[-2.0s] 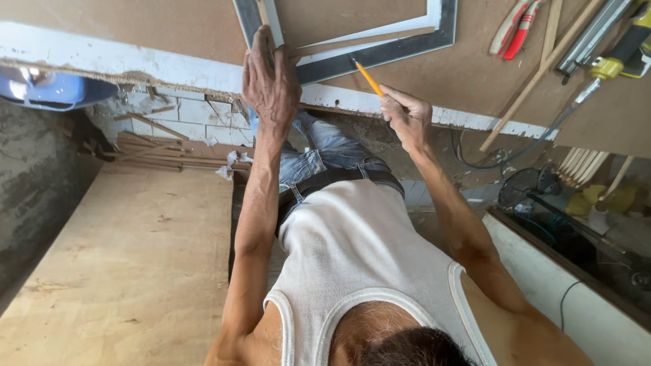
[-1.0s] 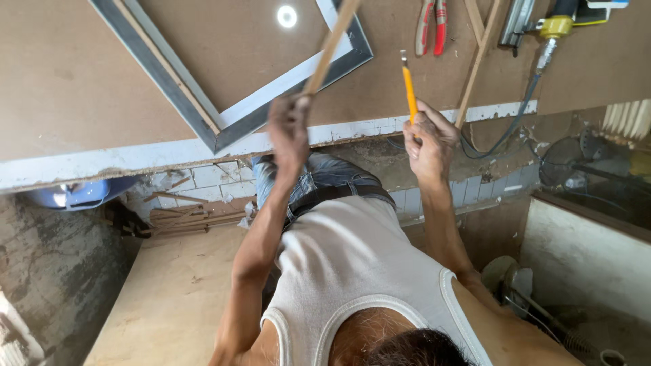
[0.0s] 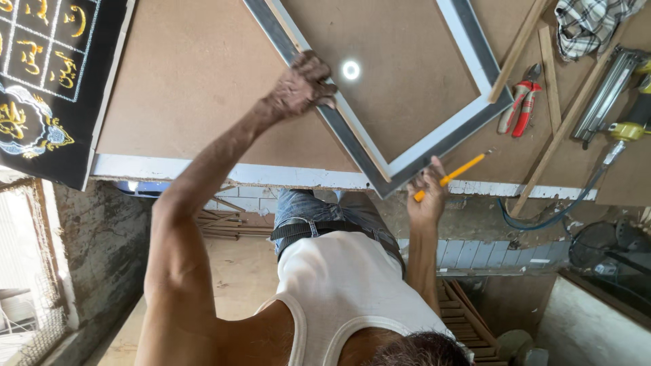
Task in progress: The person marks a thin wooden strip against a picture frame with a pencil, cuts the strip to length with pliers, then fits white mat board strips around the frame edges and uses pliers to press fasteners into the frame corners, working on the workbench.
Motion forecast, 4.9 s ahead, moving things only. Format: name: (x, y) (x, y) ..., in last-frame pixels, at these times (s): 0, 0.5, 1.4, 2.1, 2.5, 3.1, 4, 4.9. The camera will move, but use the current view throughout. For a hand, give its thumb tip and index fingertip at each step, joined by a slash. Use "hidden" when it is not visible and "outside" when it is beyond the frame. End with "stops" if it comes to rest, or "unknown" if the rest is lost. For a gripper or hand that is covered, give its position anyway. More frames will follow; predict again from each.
grey picture frame with white mat: (376, 66) (331, 100) (300, 135) stops
yellow pencil-like tool: (456, 173) (479, 187) hidden (441, 179) (436, 167) (438, 167) (430, 166) (411, 167)
long wooden strip: (331, 100) (331, 100) (331, 100) (303, 151) (311, 153) (311, 156) (308, 154) (295, 155)
left hand: (342, 105)/(337, 97) (345, 181)/(345, 171) (353, 163)/(347, 152) (388, 155)/(393, 146) (389, 157)/(388, 150) (399, 152)/(393, 147) (390, 151)/(393, 140) (377, 151)/(367, 137)
right hand: (426, 175)/(434, 158) (450, 194)/(454, 181) (488, 131)/(487, 124) (457, 199)/(455, 188) (454, 183)/(448, 172) (459, 178)/(450, 173) (448, 182)/(446, 170) (430, 181)/(427, 168)

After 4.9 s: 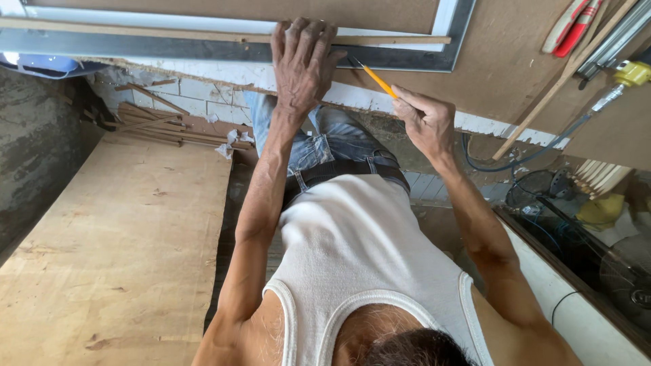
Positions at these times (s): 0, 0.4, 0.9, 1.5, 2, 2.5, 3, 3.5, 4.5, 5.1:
grey picture frame with white mat: (234, 18) (235, 22) outside stops
yellow pencil-like tool: (378, 80) (292, 60) (305, 63) (278, 48) (261, 83) (165, 44) (180, 56) (144, 46) (368, 119) (464, 157)
long wooden strip: (224, 37) (240, 34) (239, 40) (259, 37) (272, 29) (277, 22) (265, 20) (267, 21) (348, 13) outside
left hand: (340, 52)/(329, 27) (230, 40)/(222, 24) (244, 50)/(233, 30) (261, 43)/(248, 29) (242, 52)/(224, 21) (140, 31)/(122, 22) (137, 32)/(117, 21) (140, 26)/(120, 18) (206, 32)/(213, 47) (410, 90)/(407, 88)
right hand: (398, 102)/(398, 84) (336, 76)/(329, 59) (350, 86)/(344, 71) (334, 74)/(324, 58) (311, 105)/(308, 87) (260, 62)/(235, 49) (259, 82)/(245, 63) (237, 58)/(214, 47) (354, 141)/(355, 125) (423, 155)/(420, 143)

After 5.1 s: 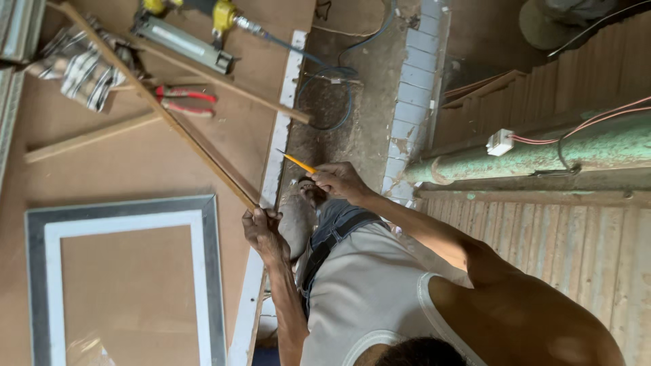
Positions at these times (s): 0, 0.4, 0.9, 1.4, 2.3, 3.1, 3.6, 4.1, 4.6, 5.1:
grey picture frame with white mat: (127, 300) (127, 300) (139, 325) outside (159, 351) stops
yellow pencil-like tool: (300, 164) (261, 132) (253, 156) (232, 147) (234, 7) stops
red-handled pliers: (181, 99) (181, 99) (181, 99) (181, 99) (197, 114) (240, 129) (237, 113) (230, 114) stops
long wooden strip: (163, 110) (174, 93) (198, 122) (207, 153) (208, 156) (207, 166) (199, 156) (203, 167) (189, 162) (191, 175)
left hand: (257, 209)/(258, 208) (284, 175)/(276, 165) (224, 198)/(221, 191) (222, 217)/(220, 218) (236, 171)/(223, 170) (198, 169)/(209, 152) (227, 163)/(222, 166) (221, 185)/(217, 167) (219, 179)/(206, 171) (246, 205)/(222, 199)
right hand: (317, 177)/(309, 176) (277, 153)/(276, 153) (255, 176)/(253, 171) (254, 161)/(253, 164) (189, 119)/(191, 109) (272, 138)/(261, 144) (267, 128)/(255, 132) (259, 128)/(251, 132) stops

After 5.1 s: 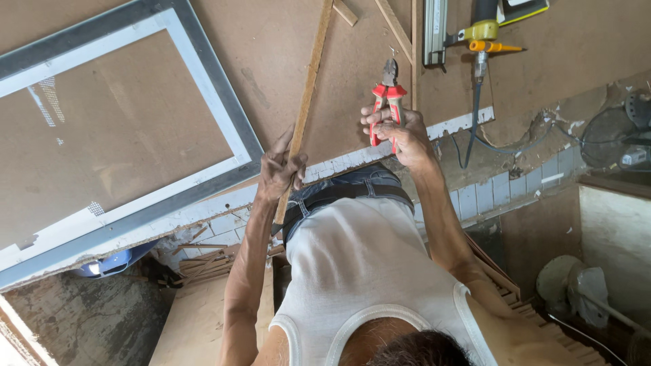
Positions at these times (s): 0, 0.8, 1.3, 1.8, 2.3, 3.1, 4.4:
red-handled pliers: (388, 102) (343, 85) (475, 91) (531, 107) (582, 83) (453, 109) (471, 52)
long wooden strip: (308, 91) (331, 108) (476, 96) (572, 101) (558, 105) (593, 32) (593, 32)
long wooden strip: (416, 56) (416, 56) (416, 56) (416, 56) (475, 77) (459, 107) (408, 109)
left hand: (304, 155)/(296, 126) (311, 177)/(316, 146) (434, 141)/(439, 108) (503, 165)/(512, 126) (402, 130)/(387, 122) (396, 125)/(397, 120) (353, 203)/(360, 190)
right hand: (380, 131)/(373, 120) (337, 95)/(329, 88) (450, 98)/(450, 89) (535, 95)/(523, 97) (613, 46)/(613, 47) (455, 143)/(443, 122) (463, 90)/(459, 65)

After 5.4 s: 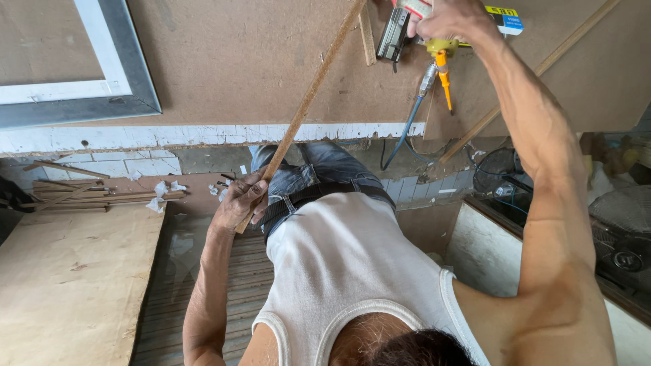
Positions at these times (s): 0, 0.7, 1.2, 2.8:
red-handled pliers: (412, 8) (380, 75) (384, 81) (527, 88)
long wooden strip: (308, 102) (289, 136) (304, 110) (471, 117)
short wooden strip: (366, 36) hidden hidden (355, 45)
left hand: (263, 181)/(273, 167) (259, 174)/(286, 168) (286, 184)/(272, 149) outside/(337, 1)
right hand: (426, 34)/(419, 26) (400, 81)/(380, 76) (380, 108)/(368, 87) (499, 95)/(508, 82)

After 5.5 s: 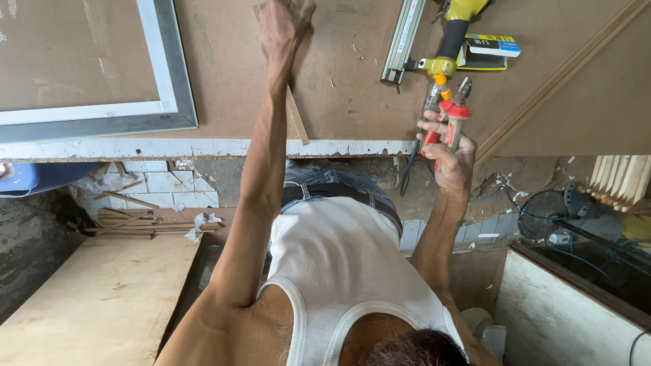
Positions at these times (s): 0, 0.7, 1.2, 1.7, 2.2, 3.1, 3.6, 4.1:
red-handled pliers: (451, 117) (331, 110) (333, 112) (340, 116) (336, 112) (342, 56) (340, 51) (354, 67)
short wooden strip: hidden (306, 86) (309, 81) (309, 75) (306, 70) (295, 81) (295, 91) (291, 92)
right hand: (430, 150)/(427, 124) (352, 129)/(340, 116) (352, 124)/(348, 119) (366, 138)/(350, 137) (356, 141)/(339, 133) (365, 77)/(363, 67) (364, 69)/(350, 65) (364, 97)/(350, 88)

